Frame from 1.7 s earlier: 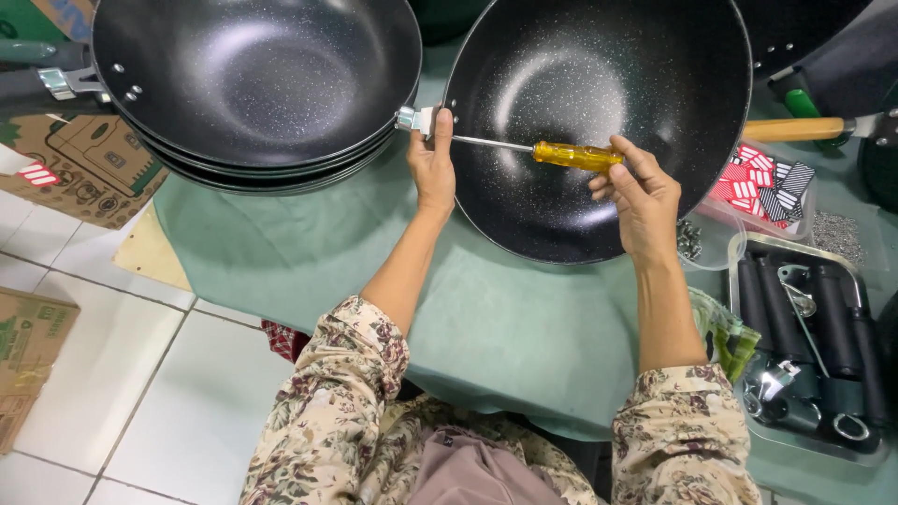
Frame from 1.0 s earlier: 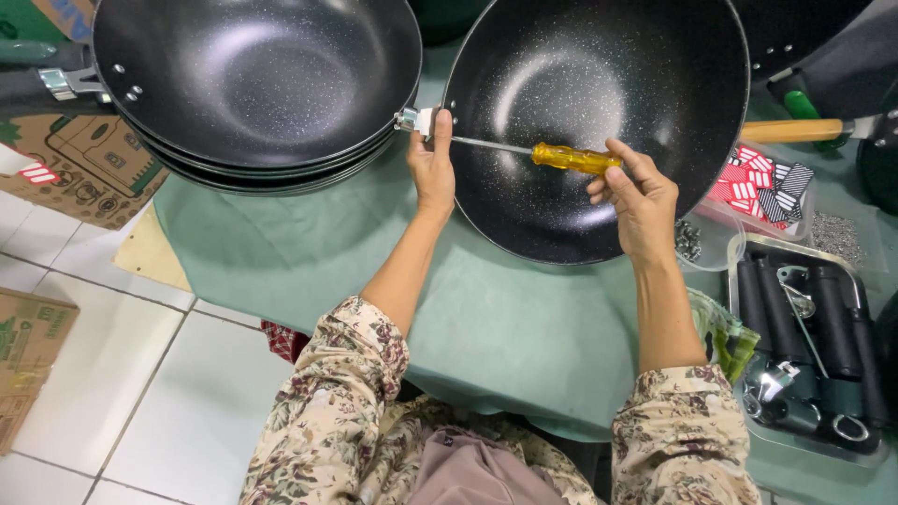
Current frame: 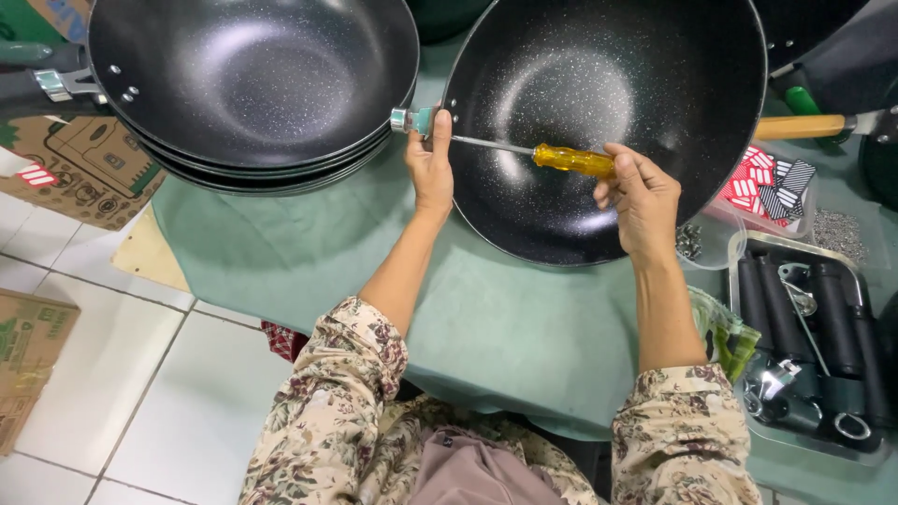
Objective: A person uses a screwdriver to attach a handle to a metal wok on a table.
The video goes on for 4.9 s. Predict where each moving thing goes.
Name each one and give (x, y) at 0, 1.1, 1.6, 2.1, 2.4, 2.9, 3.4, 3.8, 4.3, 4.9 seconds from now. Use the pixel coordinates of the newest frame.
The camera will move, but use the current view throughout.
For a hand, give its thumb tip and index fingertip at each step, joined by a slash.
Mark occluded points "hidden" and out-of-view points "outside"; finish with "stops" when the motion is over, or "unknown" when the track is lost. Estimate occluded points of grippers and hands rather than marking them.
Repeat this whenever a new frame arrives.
yellow-handled screwdriver: (550, 156) (550, 156) (550, 156) (552, 156) (554, 154) (556, 153) (554, 156) (552, 157) (588, 168) (746, 329)
right hand: (620, 155)/(610, 146) (612, 163)/(607, 144) (618, 160)/(609, 149) (619, 160)/(612, 147) (617, 165)/(617, 142) (620, 165)/(620, 137) (621, 162)/(612, 149) (615, 159)/(604, 150) (665, 176)/(649, 161) (825, 377)/(826, 360)

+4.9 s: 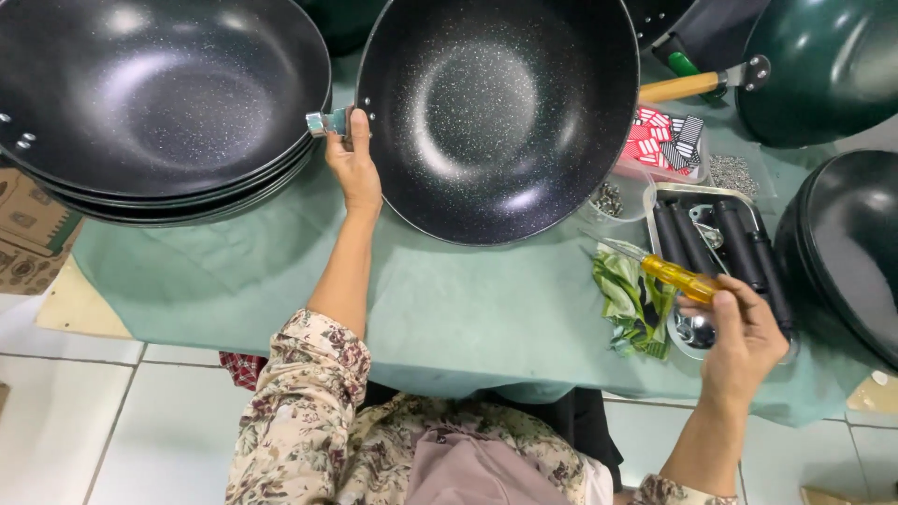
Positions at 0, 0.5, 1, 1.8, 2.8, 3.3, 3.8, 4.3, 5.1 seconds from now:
black speckled wok with metal bracket: (498, 101) (493, 107) (495, 128) (492, 257) (463, 199) (461, 175) (461, 153) stops
yellow-handled screwdriver: (657, 267) (587, 261) (590, 269) stops
left hand: (356, 117)/(352, 105) (358, 114)/(357, 106) (355, 103)/(357, 96) (434, 122)/(433, 122) (380, 153)/(387, 125) (400, 197)/(405, 197) (394, 159)/(397, 155) (617, 234)/(638, 229) (684, 258)/(699, 253)
right hand: (720, 292)/(720, 278) (595, 307)/(597, 293) (592, 280)/(590, 261) (549, 139)/(560, 138) (584, 217)/(594, 162) (538, 258)/(536, 240) (502, 242)/(507, 232) (643, 292)/(632, 269) (702, 287)/(720, 260)

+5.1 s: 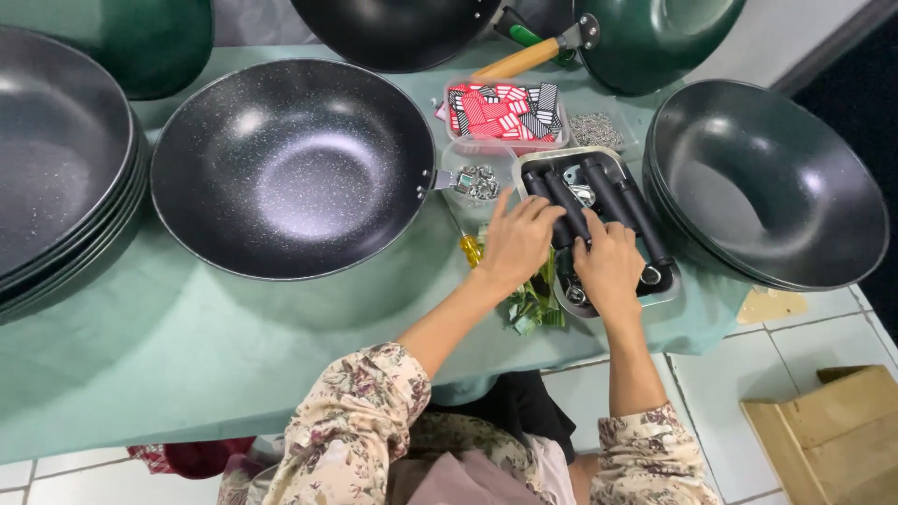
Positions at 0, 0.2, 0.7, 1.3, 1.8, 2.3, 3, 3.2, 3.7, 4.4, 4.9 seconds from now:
black speckled wok with metal bracket: (293, 168) (293, 168) (299, 168) (253, 172) (247, 180) (260, 179) (269, 179) (276, 178) (286, 177) (268, 170) (265, 174)
black cylindrical wok handle: (608, 196) (608, 196) (609, 191) (559, 229) (529, 212) (528, 214) (500, 220) (504, 214) (521, 206) (503, 176) (500, 185)
left hand: (549, 219)/(560, 211) (465, 197)/(476, 160) (416, 214)/(425, 177) (365, 217)/(369, 178) (369, 226)/(376, 189) (383, 228)/(385, 188) (392, 230)/(397, 189) (394, 229)/(407, 188) (465, 221)/(465, 181) (446, 195)/(439, 159) (444, 206)/(436, 167)
right hand: (580, 242)/(588, 213) (580, 239)/(585, 210) (648, 220)/(650, 198) (597, 242)/(595, 215) (575, 233)/(579, 206) (575, 232)/(586, 203) (528, 239)/(541, 205) (537, 229)/(548, 188) (562, 214)/(562, 181) (645, 247)/(644, 225) (618, 269)/(638, 245)

